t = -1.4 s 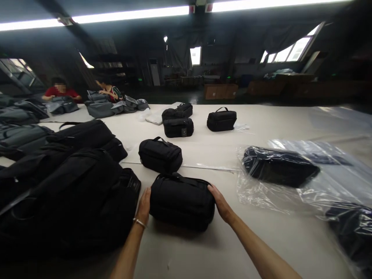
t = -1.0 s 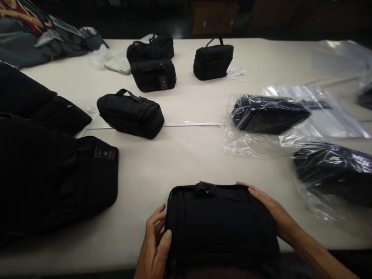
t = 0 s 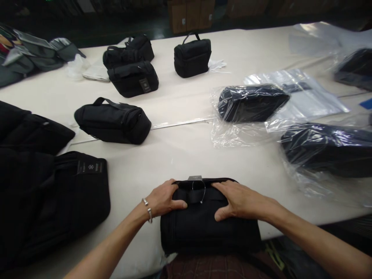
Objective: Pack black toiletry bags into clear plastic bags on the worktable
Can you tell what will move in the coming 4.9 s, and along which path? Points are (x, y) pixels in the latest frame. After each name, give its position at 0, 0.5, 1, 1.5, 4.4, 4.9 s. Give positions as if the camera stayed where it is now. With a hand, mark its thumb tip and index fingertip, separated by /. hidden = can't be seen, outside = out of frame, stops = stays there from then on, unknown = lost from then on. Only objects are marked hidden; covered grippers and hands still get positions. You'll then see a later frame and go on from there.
left hand: (187, 203)/(180, 194) (182, 197)/(176, 195) (186, 194)/(187, 189) (180, 197)/(180, 185) (191, 163)/(187, 146) (191, 163)/(187, 148)
right hand: (216, 219)/(211, 185) (227, 192)/(223, 194) (228, 191)/(226, 188) (249, 203)/(235, 175) unknown

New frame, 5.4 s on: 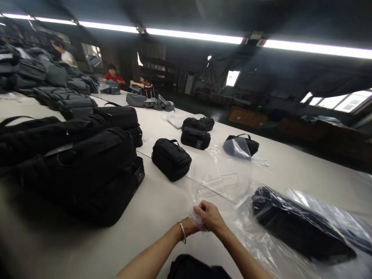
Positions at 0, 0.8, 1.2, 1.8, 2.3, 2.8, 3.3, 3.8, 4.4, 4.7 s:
clear plastic bag: (222, 184) (202, 194) (201, 198) (211, 219) (221, 223) (216, 213) (223, 199) (218, 203) (212, 202) (209, 202)
left hand: (212, 224)/(212, 221) (195, 214)/(195, 208) (200, 214)/(196, 221) (202, 216)/(203, 188) (224, 226)/(223, 197) (172, 197)/(175, 198) (181, 176)/(186, 175) (182, 204)/(186, 202) stops
right hand: (194, 206)/(199, 213) (198, 217)/(205, 207) (198, 221)/(206, 227) (206, 196)/(212, 201) (222, 206)/(223, 213) (279, 242)/(271, 238) (284, 258)/(287, 256) (230, 266)/(218, 261) outside/(242, 274) outside

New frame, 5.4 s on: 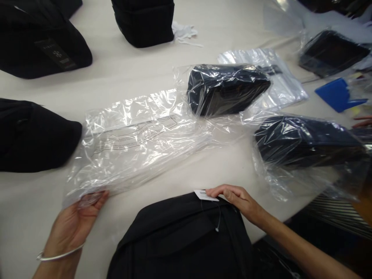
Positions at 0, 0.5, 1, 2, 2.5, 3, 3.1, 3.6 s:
black toiletry bag with hang tag: (185, 242) (185, 242) (185, 242) (185, 242) (188, 257) (188, 243) (182, 225) (171, 207)
clear plastic bag: (139, 143) (145, 147) (143, 145) (172, 211) (182, 222) (187, 223) (183, 216) (170, 202)
left hand: (89, 190)/(89, 186) (107, 196)/(121, 182) (74, 222)/(82, 210) outside (123, 278)/(131, 257) outside/(129, 256) (124, 277)/(125, 246) (83, 261)/(94, 260)
right hand: (225, 191)/(214, 197) (192, 179)/(200, 146) (216, 136)/(214, 137) (254, 223)/(237, 213) (232, 231)/(225, 222) (237, 235)/(231, 226) (241, 226)/(232, 214) (218, 233)/(225, 230)

